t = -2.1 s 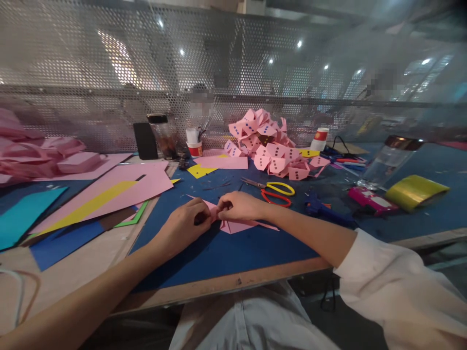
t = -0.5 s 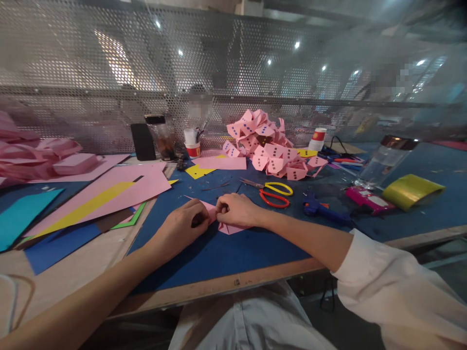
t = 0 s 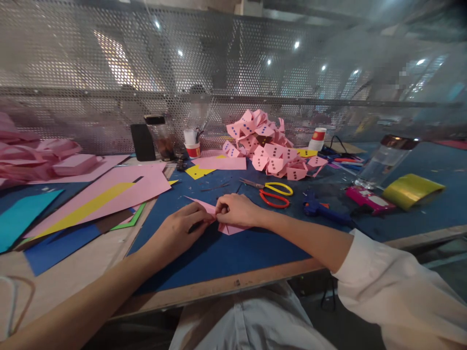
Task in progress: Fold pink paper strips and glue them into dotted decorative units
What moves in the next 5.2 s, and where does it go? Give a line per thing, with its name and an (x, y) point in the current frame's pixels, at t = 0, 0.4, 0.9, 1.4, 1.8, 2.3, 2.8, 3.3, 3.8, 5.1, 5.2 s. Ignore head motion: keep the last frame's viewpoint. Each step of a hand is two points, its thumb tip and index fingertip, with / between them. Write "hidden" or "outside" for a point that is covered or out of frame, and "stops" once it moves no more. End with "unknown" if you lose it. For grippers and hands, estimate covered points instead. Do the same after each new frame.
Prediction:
left hand: (208, 221)/(214, 222) (207, 223)/(214, 222) (207, 223)/(214, 224) (208, 223)/(214, 226) (205, 224)/(212, 227) (197, 230)/(209, 231) (196, 230)/(214, 226) (196, 229)/(213, 227) (195, 229)/(212, 229) (196, 226)/(210, 221) (197, 226)/(211, 223)
right hand: (218, 217)/(217, 216) (217, 216)/(217, 216) (215, 217)/(217, 216) (215, 218)/(218, 217) (213, 219)/(218, 216) (219, 217)/(218, 215) (218, 217)/(217, 215) (214, 219)/(218, 215) (219, 216)/(217, 215) (229, 204)/(226, 207) (229, 205)/(225, 208)

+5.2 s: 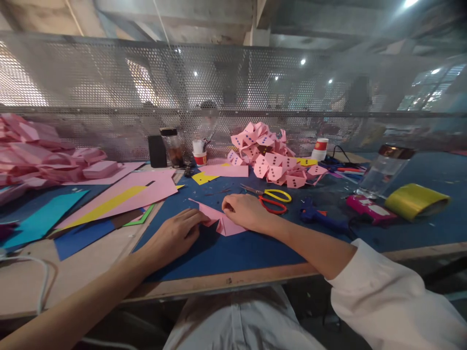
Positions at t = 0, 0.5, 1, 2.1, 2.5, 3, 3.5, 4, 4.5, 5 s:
folded pink paper strip: (221, 221) (222, 222) (220, 219) (207, 199) (216, 195) (214, 201) (211, 199) stops
left hand: (197, 226)/(210, 224) (206, 207)/(215, 206) (205, 207)/(210, 208) unknown
right hand: (228, 209)/(225, 211) (227, 212)/(224, 213) (225, 210)/(222, 211) (221, 195)/(219, 197) (229, 191)/(226, 192) (226, 195)/(224, 198) (228, 193)/(227, 198) stops

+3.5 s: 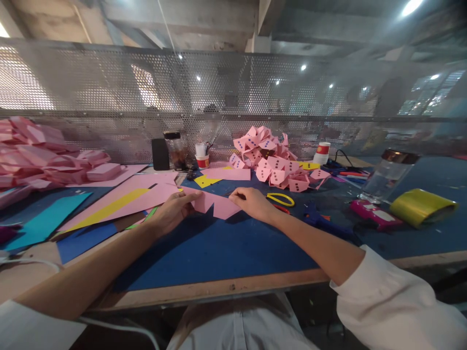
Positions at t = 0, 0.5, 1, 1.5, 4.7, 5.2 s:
folded pink paper strip: (215, 202) (214, 200) (214, 200) (214, 200) (194, 200) (198, 198)
left hand: (203, 194)/(202, 199) (201, 191)/(202, 197) (200, 190)/(202, 196) (199, 189)/(201, 195) (190, 189)/(185, 197) (192, 190)/(185, 200)
right hand: (231, 197)/(231, 202) (231, 199)/(230, 202) (233, 197)/(232, 201) (233, 196)/(232, 200) (289, 187)/(289, 187) (293, 190)/(293, 190)

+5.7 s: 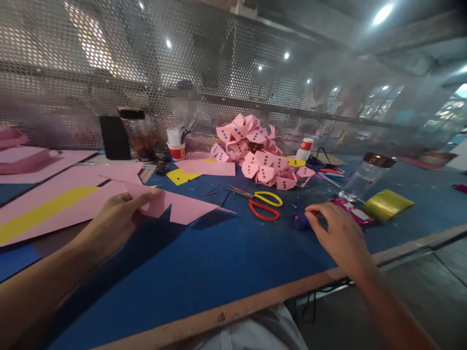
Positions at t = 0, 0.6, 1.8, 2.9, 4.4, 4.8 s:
folded pink paper strip: (177, 205) (182, 207) (199, 200) (206, 196) (204, 188) (203, 190)
right hand: (308, 214)/(308, 212) (221, 216)/(221, 214) (223, 225)/(213, 222) (218, 231)/(218, 230) (213, 226)/(220, 213) (216, 224)/(214, 214)

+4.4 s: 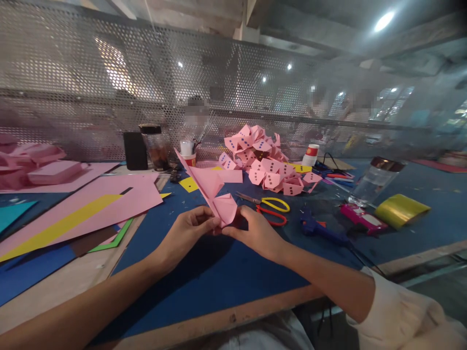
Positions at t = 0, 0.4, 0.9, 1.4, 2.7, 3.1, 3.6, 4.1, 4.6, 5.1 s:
right hand: (223, 230)/(229, 218) (225, 228)/(223, 219) (223, 228)/(223, 220) (223, 228)/(222, 225) (225, 229)/(224, 232) (224, 229)/(222, 228) (223, 232)/(221, 232) (223, 233)/(225, 239) stops

